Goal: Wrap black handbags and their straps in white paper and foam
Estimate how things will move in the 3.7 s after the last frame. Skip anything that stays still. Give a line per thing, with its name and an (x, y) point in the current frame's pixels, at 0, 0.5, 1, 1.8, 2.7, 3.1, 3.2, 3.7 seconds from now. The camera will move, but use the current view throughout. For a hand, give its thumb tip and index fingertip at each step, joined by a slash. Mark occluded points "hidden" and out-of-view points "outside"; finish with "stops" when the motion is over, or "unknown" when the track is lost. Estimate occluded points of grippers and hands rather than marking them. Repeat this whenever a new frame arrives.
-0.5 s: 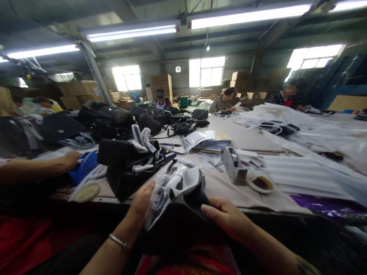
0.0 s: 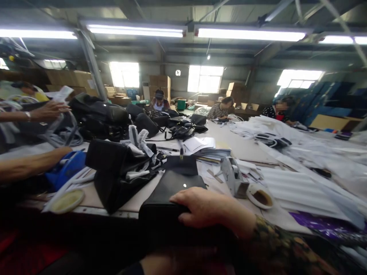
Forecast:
black handbag with gold clasp: (175, 210) (182, 207) (184, 208) (186, 189) (186, 177) stops
right hand: (182, 224)/(171, 211) (201, 185)/(203, 187) (199, 184)/(197, 176) (193, 179)/(190, 176) (191, 157)/(190, 157) (192, 155)/(190, 157) (193, 155)/(191, 157) (199, 154)/(204, 158)

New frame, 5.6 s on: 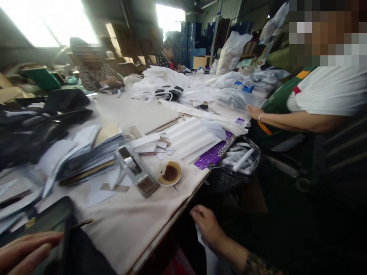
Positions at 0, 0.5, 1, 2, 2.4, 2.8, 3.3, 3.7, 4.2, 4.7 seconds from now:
white wrapping paper sheet: (211, 256) hidden hidden outside outside outside outside outside outside outside

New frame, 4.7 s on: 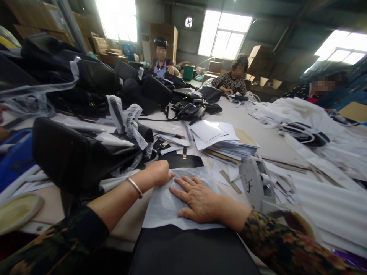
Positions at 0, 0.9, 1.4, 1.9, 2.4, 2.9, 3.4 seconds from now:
black handbag with gold clasp: (186, 241) (186, 241) (186, 241) (186, 241) (186, 241) (186, 241) (192, 264)
white wrapping paper sheet: (181, 199) (183, 200) (183, 202) (183, 199) (183, 201) (190, 200) (194, 201)
left hand: (175, 175)/(169, 171) (181, 169)/(178, 160) (183, 165)/(176, 170) (177, 166)/(180, 160) (164, 171)/(165, 169) (197, 231)/(199, 196) (200, 243)/(203, 201)

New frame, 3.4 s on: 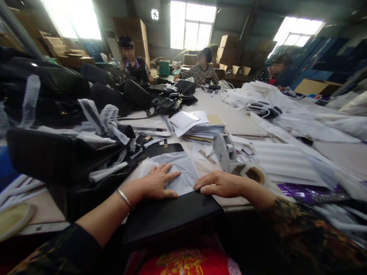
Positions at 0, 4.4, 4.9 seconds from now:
black handbag with gold clasp: (171, 210) (173, 197) (173, 197)
right hand: (200, 194)/(193, 196) (347, 191)/(352, 189) unknown

